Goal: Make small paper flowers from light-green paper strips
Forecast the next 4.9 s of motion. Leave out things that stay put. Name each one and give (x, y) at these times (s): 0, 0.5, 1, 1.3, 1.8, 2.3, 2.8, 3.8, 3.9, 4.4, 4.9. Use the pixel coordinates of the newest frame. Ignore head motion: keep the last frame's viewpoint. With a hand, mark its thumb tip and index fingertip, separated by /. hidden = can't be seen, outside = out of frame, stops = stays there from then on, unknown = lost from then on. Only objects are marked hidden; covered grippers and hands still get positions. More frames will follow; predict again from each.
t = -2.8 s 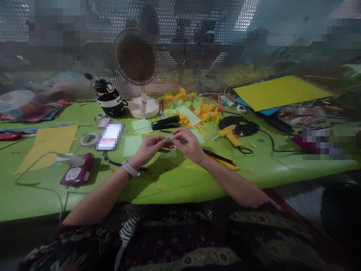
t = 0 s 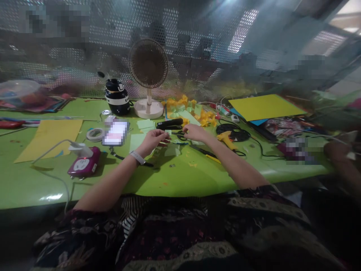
small light-green paper piece: (168, 137) (169, 132) (169, 129) stops
right hand: (185, 136)/(184, 134) (185, 139)/(183, 136) (183, 140)/(185, 136) (176, 143)/(180, 144) (175, 146)/(179, 145) (175, 145)/(178, 145) (175, 143)/(179, 144) (175, 142)/(181, 144) stops

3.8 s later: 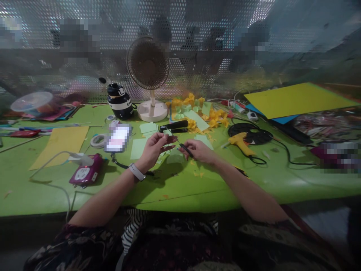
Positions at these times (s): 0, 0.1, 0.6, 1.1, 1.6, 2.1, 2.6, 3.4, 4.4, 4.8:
small light-green paper piece: (168, 133) (168, 133) (168, 133) (170, 135) (169, 134) (169, 134) (168, 134) (167, 139) (175, 144) (178, 144)
black-handled scissors: (180, 144) (181, 143) (181, 143) (181, 144) (181, 143) (182, 142) (185, 137) (185, 138) (181, 139) (181, 139)
left hand: (169, 135)/(165, 139) (169, 135)/(165, 139) (168, 134)/(165, 138) (170, 136)/(166, 139) (169, 135)/(166, 139) (169, 134)/(165, 138) (167, 133)/(164, 136) (172, 140)/(172, 136) (176, 143)/(174, 133) (173, 149)/(171, 143)
right hand: (174, 150)/(183, 151) (174, 150)/(184, 152) (175, 150)/(184, 151) (177, 151)/(184, 151) (176, 151)/(184, 152) (177, 150)/(185, 151) (186, 143)/(191, 144) (187, 142)/(188, 140) (170, 148)/(174, 149) (178, 141)/(182, 143)

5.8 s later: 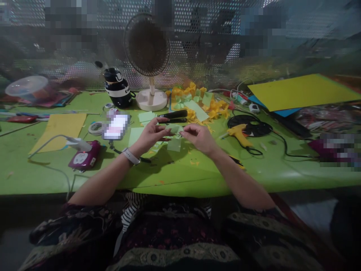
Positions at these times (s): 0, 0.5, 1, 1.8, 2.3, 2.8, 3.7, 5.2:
small light-green paper piece: (175, 130) (176, 136) (176, 138) (175, 138) (175, 137) (176, 139) (177, 137) (174, 145)
left hand: (171, 129)/(169, 122) (172, 136)/(175, 134) (172, 138)/(175, 135) (175, 141)/(175, 135) (175, 139)/(175, 132) (174, 140)/(172, 139) (175, 140)/(172, 137) (172, 120)/(172, 115)
right hand: (178, 133)/(182, 135) (177, 138)/(183, 140) (177, 140)/(183, 142) (177, 141)/(183, 142) (173, 138)/(182, 139) (174, 140)/(182, 140) (176, 139)/(180, 139) (175, 146)/(181, 146)

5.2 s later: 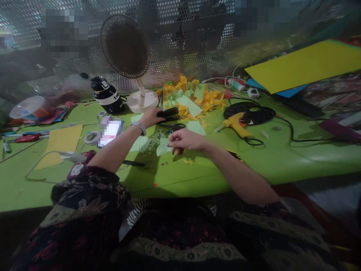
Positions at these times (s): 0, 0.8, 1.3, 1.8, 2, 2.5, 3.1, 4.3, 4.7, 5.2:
small light-green paper piece: (164, 146) (172, 138) (169, 143) (169, 148) (170, 147) (169, 149) (169, 149) (170, 155) (172, 150) (169, 152)
black stapler: (166, 115) (145, 145) (150, 147) (154, 151) (154, 150) (150, 153) stops
left hand: (165, 120)/(164, 114) (144, 149)/(142, 142) (151, 152)/(149, 145) (153, 155)/(152, 148) (153, 156)/(152, 148) (154, 159)/(153, 150) (165, 169)/(161, 154) (147, 130)/(145, 138) (158, 143)/(156, 155) (168, 152)/(167, 157)
right hand: (166, 147)/(171, 146) (174, 139)/(178, 138) (172, 148)/(173, 147) (171, 149)/(171, 148) (170, 148)/(171, 148) (166, 150)/(170, 148) (169, 149)/(170, 147) (171, 154)/(175, 151) (172, 150)/(177, 147) (167, 151)/(173, 147)

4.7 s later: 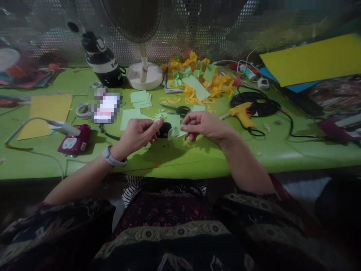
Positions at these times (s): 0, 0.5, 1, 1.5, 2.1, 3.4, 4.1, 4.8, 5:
small light-green paper piece: (178, 132) (175, 133) (174, 133) (175, 132) (173, 134) (173, 131) (168, 140) (172, 131) (170, 133)
left hand: (165, 122)/(159, 135) (174, 132)/(170, 139) (174, 135)/(170, 139) (174, 135)/(169, 138) (173, 136)/(169, 139) (171, 136)/(167, 135) (144, 112)/(145, 113) (171, 109)/(167, 107) (172, 111)/(168, 108)
right hand: (178, 131)/(183, 128) (174, 132)/(179, 129) (174, 133)/(178, 129) (173, 128)/(178, 131) (173, 136)/(179, 135) (173, 133)/(179, 132) (169, 140)/(175, 140) (170, 135)/(173, 134) (170, 134)/(174, 133)

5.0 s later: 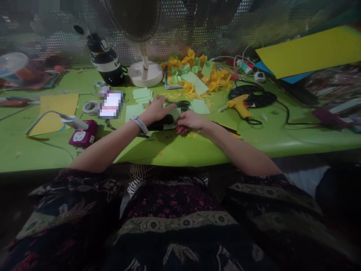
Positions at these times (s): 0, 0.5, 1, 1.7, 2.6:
left hand: (173, 105)/(169, 102) (173, 106)/(170, 104) (170, 134)/(170, 128) (166, 137)/(165, 130) (166, 138)/(166, 131)

